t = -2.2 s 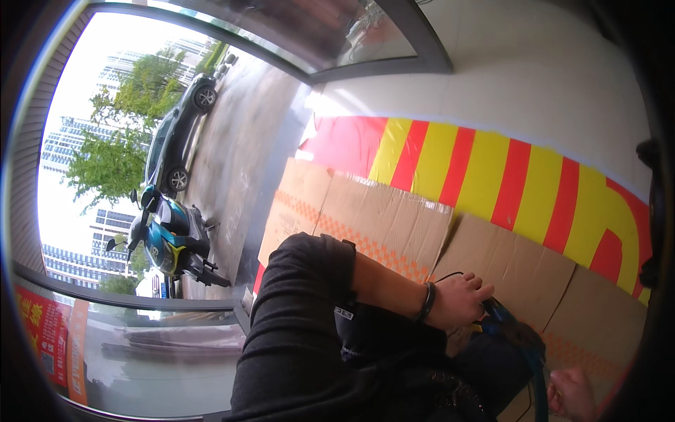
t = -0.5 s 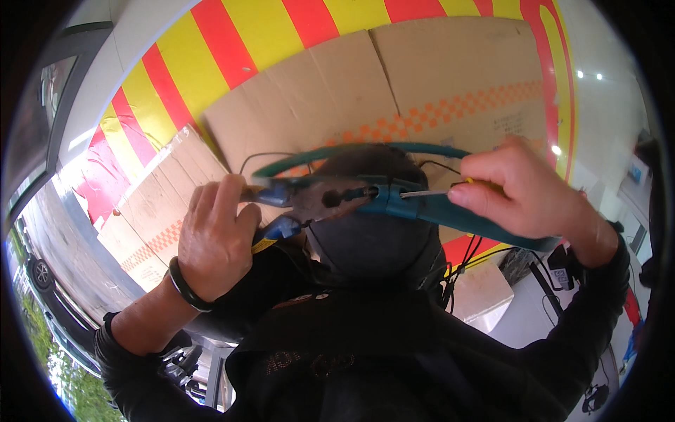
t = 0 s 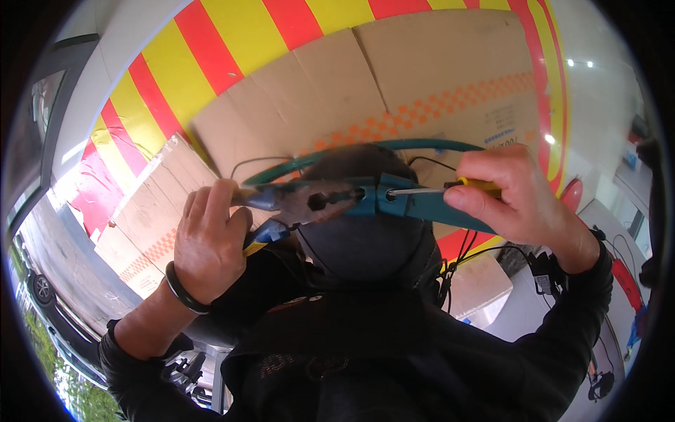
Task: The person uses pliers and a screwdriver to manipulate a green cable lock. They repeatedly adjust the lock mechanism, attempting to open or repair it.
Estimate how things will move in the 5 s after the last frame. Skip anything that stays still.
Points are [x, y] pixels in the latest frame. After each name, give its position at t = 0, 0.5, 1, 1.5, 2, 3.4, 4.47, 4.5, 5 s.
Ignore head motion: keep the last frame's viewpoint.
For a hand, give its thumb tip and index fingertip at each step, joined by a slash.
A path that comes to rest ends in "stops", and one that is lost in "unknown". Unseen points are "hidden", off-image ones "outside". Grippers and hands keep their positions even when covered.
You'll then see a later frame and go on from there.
blue and yellow handled pliers: [283, 206] [282, 207] [277, 207] [277, 205] [323, 174] [272, 206] [251, 214] [250, 215] [246, 217]
yellow handled screwdriver: [456, 188] [443, 196] [441, 194] [442, 184] hidden [441, 183] [434, 195] stops
green ring-shaped lock band: [380, 195] [379, 198] [369, 191] [374, 193] [411, 168] [358, 189] [341, 196] [341, 196] [337, 199]
left hand: [235, 231]/[240, 218] [233, 229]/[236, 217] [231, 234]/[235, 219] [222, 228]/[226, 216] [275, 218]/[271, 210] [238, 236]/[242, 220] [228, 224]/[242, 202] [229, 227]/[240, 206] [229, 236]/[234, 217]
right hand: [447, 200]/[476, 195] [443, 199]/[467, 201] [446, 194]/[472, 181] [426, 192]/[462, 188] [467, 156]/[462, 138] [485, 206]/[471, 168] [454, 214]/[451, 183] stops

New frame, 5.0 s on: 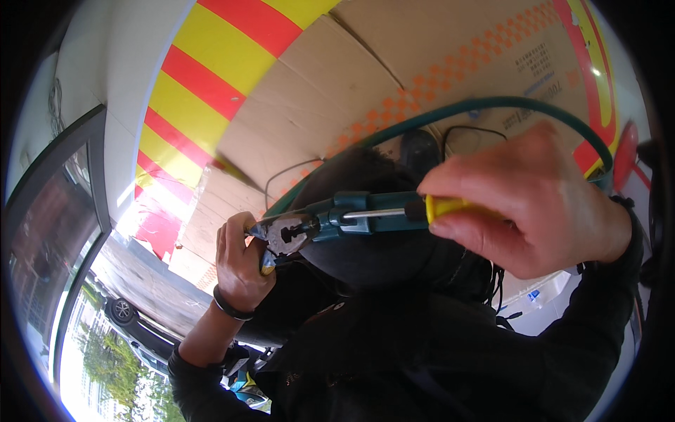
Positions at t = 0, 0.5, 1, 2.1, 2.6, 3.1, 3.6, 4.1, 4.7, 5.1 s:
blue and yellow handled pliers: [274, 235] [271, 238] [288, 234] [295, 226] [295, 234] [298, 234] [293, 230] [291, 226] [318, 182] [308, 166]
yellow handled screwdriver: [422, 210] [415, 210] [444, 194] [436, 182] [445, 180] [458, 183] [452, 182] [434, 170] [436, 156] [437, 146]
green ring-shaped lock band: [337, 216] [328, 218] [375, 203] [391, 198] [384, 200] [395, 202] [386, 197] [381, 189] [437, 105] [410, 92]
left hand: [263, 254]/[261, 239] [261, 254]/[261, 238] [254, 254]/[253, 242] [256, 255]/[257, 246] [257, 264]/[260, 250] [255, 261]/[254, 254] [255, 258]/[255, 249] [261, 262]/[263, 248] [314, 221]/[306, 206] [312, 213]/[302, 194]
right hand: [453, 225]/[443, 199] [438, 218]/[450, 192] [448, 202]/[474, 182] [438, 187]/[481, 183] [436, 184]/[452, 159] [455, 202]/[500, 185] [441, 191]/[483, 179] [452, 160]/[457, 148] [506, 79]/[508, 80] [481, 64]/[469, 36]

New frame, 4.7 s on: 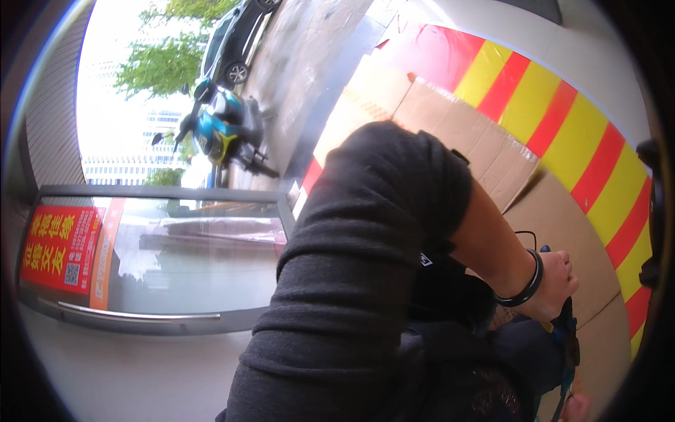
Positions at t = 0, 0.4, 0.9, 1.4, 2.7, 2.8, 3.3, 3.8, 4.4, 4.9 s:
blue and yellow handled pliers: [566, 329] [572, 318] [537, 299] [551, 297] [468, 180] stops
yellow handled screwdriver: [560, 389] [564, 389] [569, 388] [564, 398] [561, 215] [551, 195] [549, 186] [531, 159] [503, 155] [502, 153]
green ring-shaped lock band: [567, 375] [577, 360] [552, 354] [553, 358] [506, 183] [499, 180] [507, 172] [475, 149] stops
left hand: [530, 310]/[537, 299] [530, 302]/[540, 291] [522, 274]/[525, 274] [543, 265]/[549, 268] [507, 224]/[520, 212] [495, 208]/[506, 200] [477, 179]/[483, 161] [494, 145]/[496, 143] [469, 168]/[472, 160] [469, 164]/[469, 158]
right hand: [563, 406]/[559, 406] [575, 392]/[587, 382] [564, 386]/[577, 392] [557, 399]/[568, 401] [558, 232]/[569, 218] [543, 203]/[556, 194] [542, 188]/[554, 189] [526, 156]/[536, 152] [479, 156]/[496, 165] [475, 156]/[493, 164]

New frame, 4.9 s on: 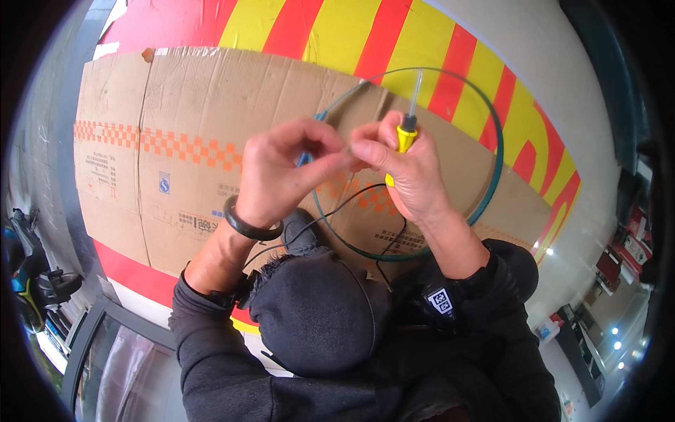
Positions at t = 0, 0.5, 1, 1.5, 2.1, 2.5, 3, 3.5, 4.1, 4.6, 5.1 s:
yellow handled screwdriver: [408, 127] [410, 147] [416, 120] [416, 118] [370, 143] [320, 150] [342, 99] [471, 114] [565, 168] [554, 177] [545, 168]
green ring-shaped lock band: [321, 118] [321, 118] [321, 118] [321, 118] [321, 118] [321, 118] [336, 127] [423, 135] [529, 156] [511, 157] [493, 152]
left hand: [343, 157]/[336, 146] [331, 152]/[332, 144] [320, 132]/[325, 132] [298, 120]/[315, 106] [340, 168]/[348, 153] [303, 144]/[314, 145] [274, 138]/[280, 129] [403, 183]/[393, 155] [424, 154]/[402, 114] [439, 153]/[435, 121] [442, 154]/[438, 148]
right hand: [358, 146]/[392, 145] [348, 151]/[390, 156] [358, 127]/[392, 136] [365, 121]/[396, 131] [345, 151]/[357, 154] [312, 155]/[312, 152] [340, 119]/[334, 95] [436, 142]/[446, 121] [519, 171]/[562, 174] [502, 174]/[552, 177] [486, 175]/[538, 172]

